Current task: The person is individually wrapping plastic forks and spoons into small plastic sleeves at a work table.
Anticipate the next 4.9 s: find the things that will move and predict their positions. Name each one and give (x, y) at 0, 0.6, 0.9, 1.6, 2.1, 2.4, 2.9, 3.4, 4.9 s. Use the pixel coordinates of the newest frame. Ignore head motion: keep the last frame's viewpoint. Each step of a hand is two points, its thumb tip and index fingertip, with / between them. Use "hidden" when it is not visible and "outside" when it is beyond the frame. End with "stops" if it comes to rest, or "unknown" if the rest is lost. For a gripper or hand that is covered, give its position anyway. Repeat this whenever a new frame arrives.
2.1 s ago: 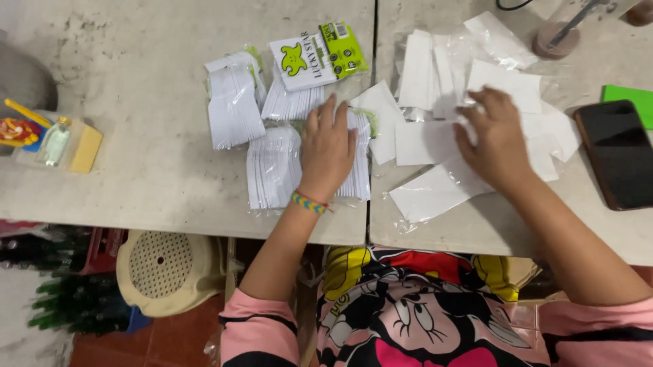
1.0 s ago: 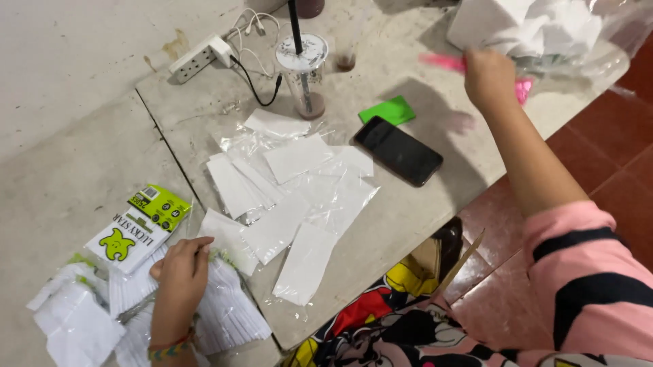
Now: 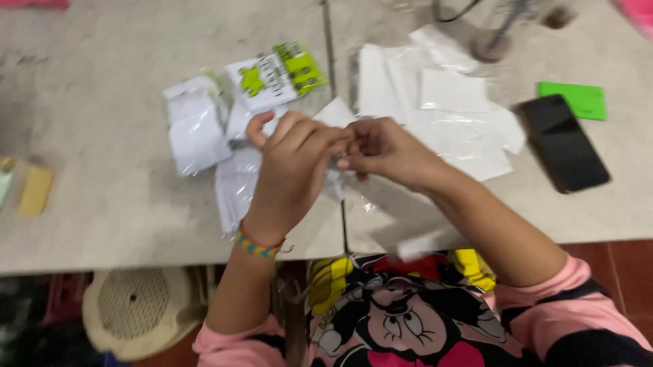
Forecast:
clear and green spoon packet: (332, 178) (309, 166) (307, 168) (319, 152) (325, 186) (310, 184) (271, 172) (250, 180) (250, 180)
clear and green fork packet: (238, 192) (238, 192) (238, 192) (238, 192) (238, 192) (238, 192) (238, 192) (251, 195) (245, 239)
clear sleeve with white napkin: (423, 245) hidden hidden (397, 167) hidden hidden hidden hidden hidden
left hand: (340, 140)/(349, 131) (446, 288)/(442, 291) (434, 269)/(439, 254) (432, 193)/(439, 184) (345, 124)/(342, 129) (313, 104)/(324, 112) (272, 90)/(276, 94) (241, 148)/(246, 143) (258, 178)/(266, 177)
right hand: (339, 167)/(338, 153) (340, 162)/(348, 151) (340, 164)/(344, 161) (364, 126)/(366, 123) (354, 125)/(356, 126) (332, 166)/(334, 159) (349, 256)/(350, 264) (341, 185)/(341, 183) (275, 211)/(266, 200)

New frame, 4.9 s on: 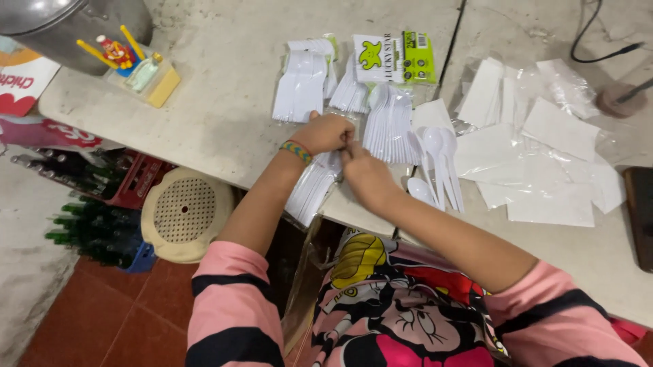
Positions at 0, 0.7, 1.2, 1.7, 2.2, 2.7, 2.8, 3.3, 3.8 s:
clear and green spoon packet: (390, 124) (390, 124) (390, 124) (390, 124) (390, 124) (411, 94) (418, 84) (340, 62) (306, 132)
clear and green fork packet: (314, 187) (361, 189) (388, 192) (386, 159) (390, 166) (413, 155) (416, 148) (396, 152) (312, 90)
left hand: (344, 141)/(349, 144) (379, 140)/(375, 136) (414, 139)/(418, 140) (401, 99)/(400, 104) (371, 110)/(353, 116) (395, 80)/(395, 83) (401, 67)/(401, 71) (316, 48)/(325, 48) (278, 89)/(281, 67)
right hand: (351, 172)/(346, 160) (388, 134)/(387, 127) (427, 139)/(423, 140) (424, 288)/(412, 288) (444, 192)/(446, 176) (371, 174)/(353, 165) (379, 165)/(367, 164) (384, 128)/(405, 136) (412, 90)/(411, 91)

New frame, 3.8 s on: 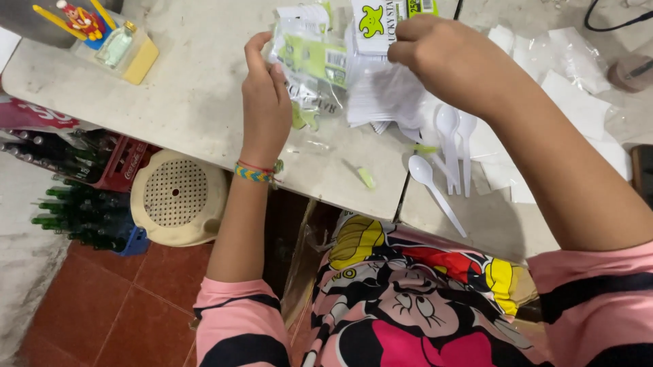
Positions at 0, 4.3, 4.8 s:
small pale green bottle: (117, 45) (118, 36) (178, 24)
clear and green fork packet: (311, 66) (194, 54) (194, 54)
left hand: (272, 66)/(274, 38) (107, 52)/(100, 35) (186, 35)/(165, 27)

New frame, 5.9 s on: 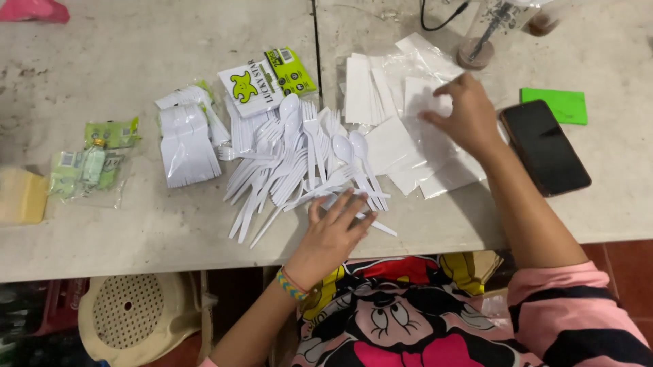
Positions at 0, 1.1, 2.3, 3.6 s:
clear sleeve with white napkin: hidden (328, 289) (386, 234) (405, 220)
white plastic spoon: (365, 163) (391, 162) (389, 139) hidden
left hand: (356, 234)/(375, 213) (310, 233)/(309, 232) (383, 173)/(391, 176) (417, 177)/(412, 181)
right hand: (420, 119)/(434, 100) (389, 173)/(403, 171) (391, 160)/(387, 167) (488, 128)/(472, 122)

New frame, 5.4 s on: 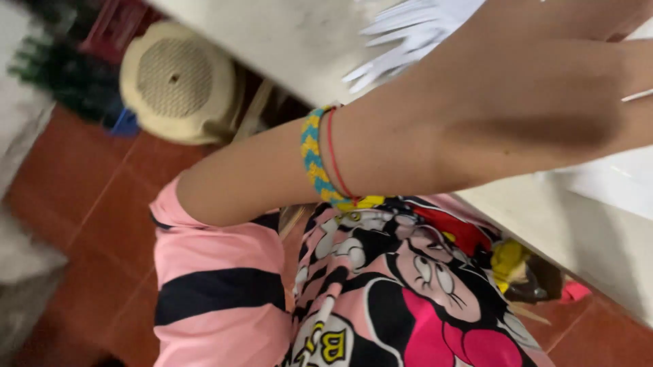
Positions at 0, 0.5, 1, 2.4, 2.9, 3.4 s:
clear sleeve with white napkin: hidden (259, 143) (276, 165) hidden hidden (529, 258)
left hand: (580, 64)/(591, 91) (266, 155)/(249, 149) (285, 176)/(282, 177) unknown

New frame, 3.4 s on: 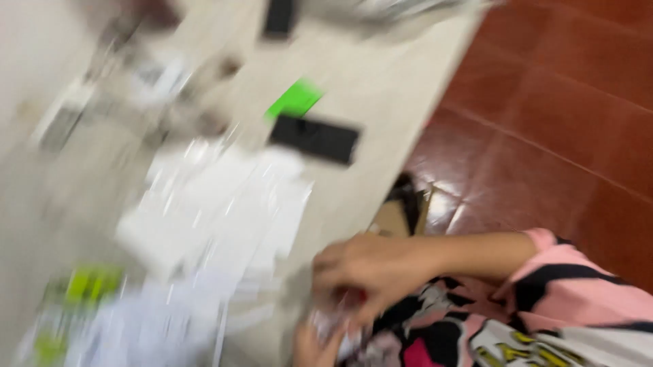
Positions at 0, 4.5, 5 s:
clear sleeve with white napkin: (332, 324) outside outside
left hand: (348, 320)/(333, 309) outside outside

